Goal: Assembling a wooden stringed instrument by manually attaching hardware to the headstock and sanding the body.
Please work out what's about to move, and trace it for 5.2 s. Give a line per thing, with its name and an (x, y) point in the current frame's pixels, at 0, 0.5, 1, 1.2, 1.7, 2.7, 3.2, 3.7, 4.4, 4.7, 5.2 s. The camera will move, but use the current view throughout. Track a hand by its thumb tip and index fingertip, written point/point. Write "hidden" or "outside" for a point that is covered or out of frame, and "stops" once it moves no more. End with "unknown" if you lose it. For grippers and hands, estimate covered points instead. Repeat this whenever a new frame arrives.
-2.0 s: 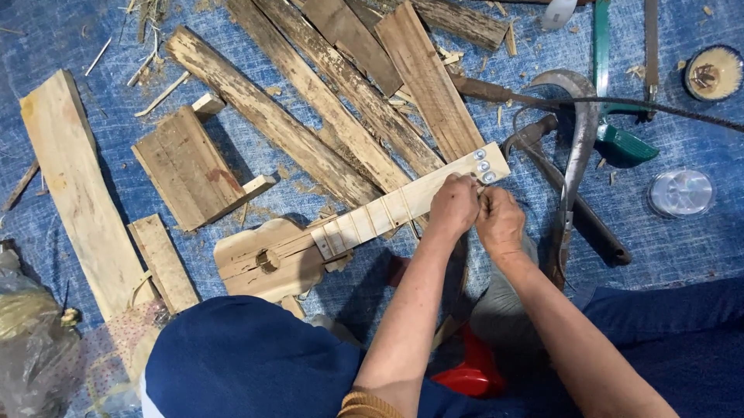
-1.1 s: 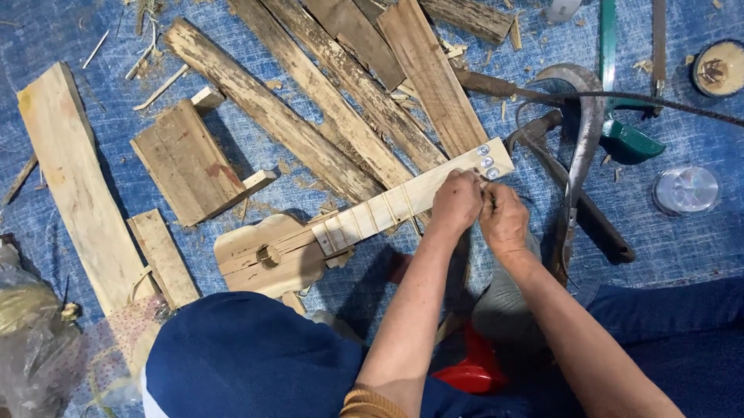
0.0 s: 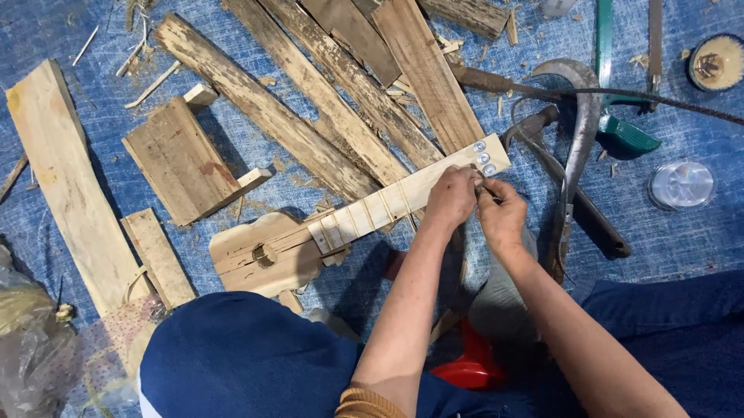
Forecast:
thin clear nylon string: (481, 186) (479, 184) (481, 184) (480, 183) (483, 182) (481, 181) (492, 186) (495, 179) (493, 179) (492, 178) (484, 174)
left hand: (474, 179)/(476, 177) (474, 181)/(476, 180) (472, 179)/(474, 177) (472, 178)/(473, 175) (475, 178)/(475, 175) (477, 179)/(472, 179) (475, 180)/(475, 178) (476, 185)/(476, 178) (471, 190)/(468, 182) (469, 188)/(467, 180) (452, 188)/(451, 183)
right hand: (482, 190)/(482, 183) (482, 188)/(482, 182) (487, 191)/(483, 182) (485, 193)/(480, 182) (487, 191)/(487, 184) (481, 190)/(482, 186) (500, 192)/(503, 189) (526, 180)/(528, 180) (528, 168)/(536, 159) (531, 164)/(536, 156) (516, 159)/(513, 152)

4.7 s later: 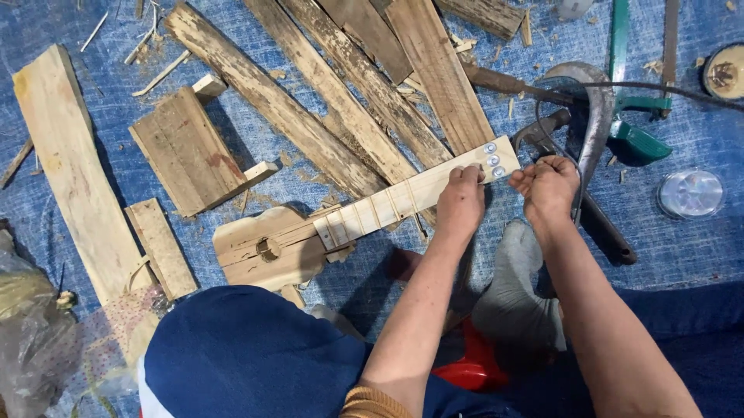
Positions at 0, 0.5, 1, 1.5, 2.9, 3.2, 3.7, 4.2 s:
thin clear nylon string: (502, 176) (495, 172) (482, 171) (466, 189) (480, 194) stops
left hand: (480, 186)/(478, 178) (462, 186)/(461, 181) (449, 188)/(445, 185) (454, 186)/(454, 183) (465, 189)/(461, 188) (463, 185)/(465, 186) (474, 184)/(470, 188) (481, 177)/(472, 181)
right hand: (542, 164)/(548, 156) (527, 158)/(525, 150) (510, 148)/(509, 142) (478, 191)/(470, 183) (488, 197)/(482, 191) (485, 201)/(478, 195) (480, 208)/(471, 202) (482, 203)/(477, 196)

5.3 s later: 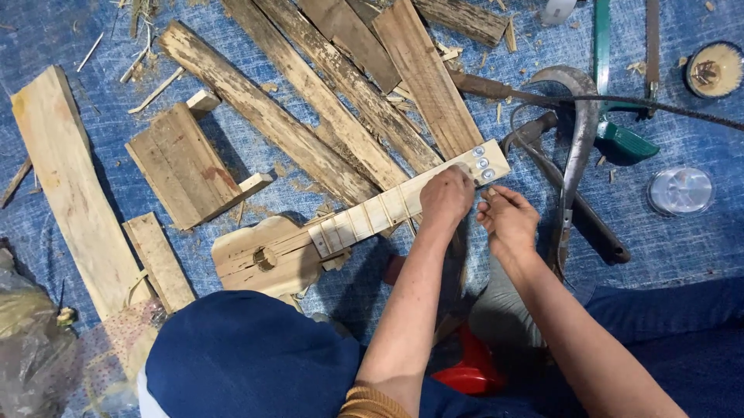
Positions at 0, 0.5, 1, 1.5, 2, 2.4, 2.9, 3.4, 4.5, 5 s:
thin clear nylon string: (484, 190) (481, 189) (479, 182) (477, 188) (475, 198) (474, 197) (474, 191) (475, 189) (470, 196) (469, 193)
right hand: (490, 190)/(495, 187) (487, 188)/(491, 184) (487, 184)/(490, 178) (483, 192)/(486, 188) (478, 199)/(479, 198) (477, 198)/(477, 200) (477, 193)/(477, 191) (476, 191)/(475, 191) (472, 198)/(472, 197) (469, 195)/(470, 191)

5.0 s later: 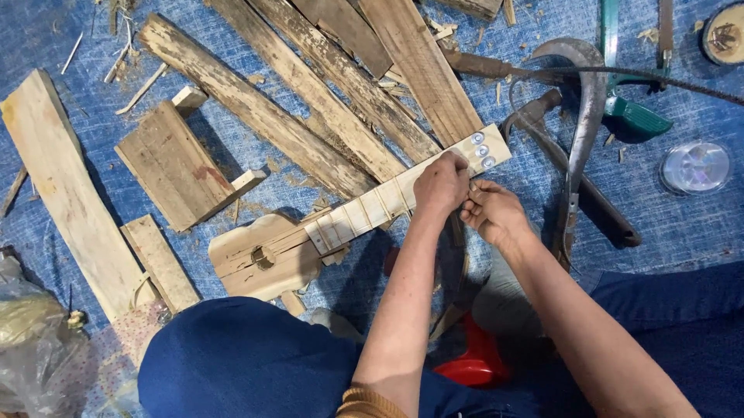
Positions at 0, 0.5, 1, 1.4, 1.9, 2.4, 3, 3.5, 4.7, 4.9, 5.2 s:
right hand: (470, 187)/(471, 183) (471, 189)/(469, 187) (470, 190)/(469, 185) (467, 189)/(470, 183) (469, 183)/(471, 182) (470, 181)/(469, 180) (471, 181)/(470, 179) (474, 180)/(473, 177) (474, 175)/(473, 173) stops

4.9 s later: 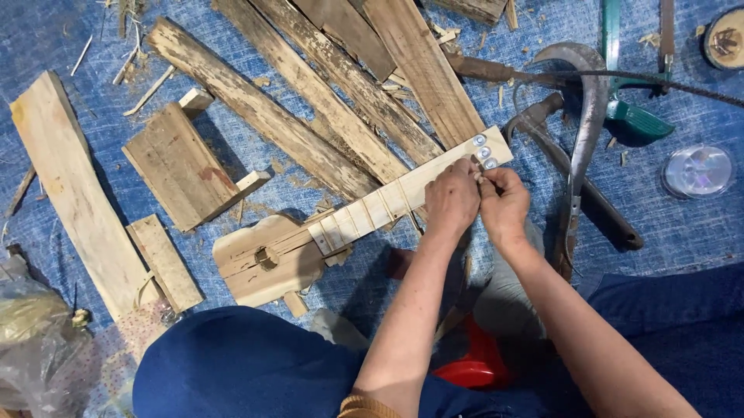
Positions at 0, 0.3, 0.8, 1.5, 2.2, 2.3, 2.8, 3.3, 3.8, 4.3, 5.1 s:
small wooden guitar: (355, 216) (355, 217) (354, 216) (352, 218) (354, 220) (354, 220) (366, 215) (381, 206) (376, 206) (361, 221) (361, 226)
thin clear nylon string: (480, 175) (480, 174) (482, 176) (503, 164) (511, 156) (510, 156) hidden hidden hidden hidden hidden
left hand: (472, 174)/(474, 174) (479, 173)/(477, 175) (470, 180)/(470, 172) (447, 199)/(429, 157) (443, 197)/(429, 157) (442, 198)/(429, 158) (450, 203)/(441, 172) (370, 255)/(375, 251) (320, 254)/(334, 255) (310, 263)/(325, 257) (309, 278)/(322, 271)
right hand: (484, 179)/(483, 172) (479, 178)/(479, 171) (495, 177)/(494, 176) (539, 156)/(531, 157) (536, 132)/(533, 133) (535, 134)/(532, 135) (540, 133)/(535, 139) (600, 96)/(591, 97) (558, 165)/(556, 157) (515, 179)/(511, 172) (510, 162)/(509, 153)

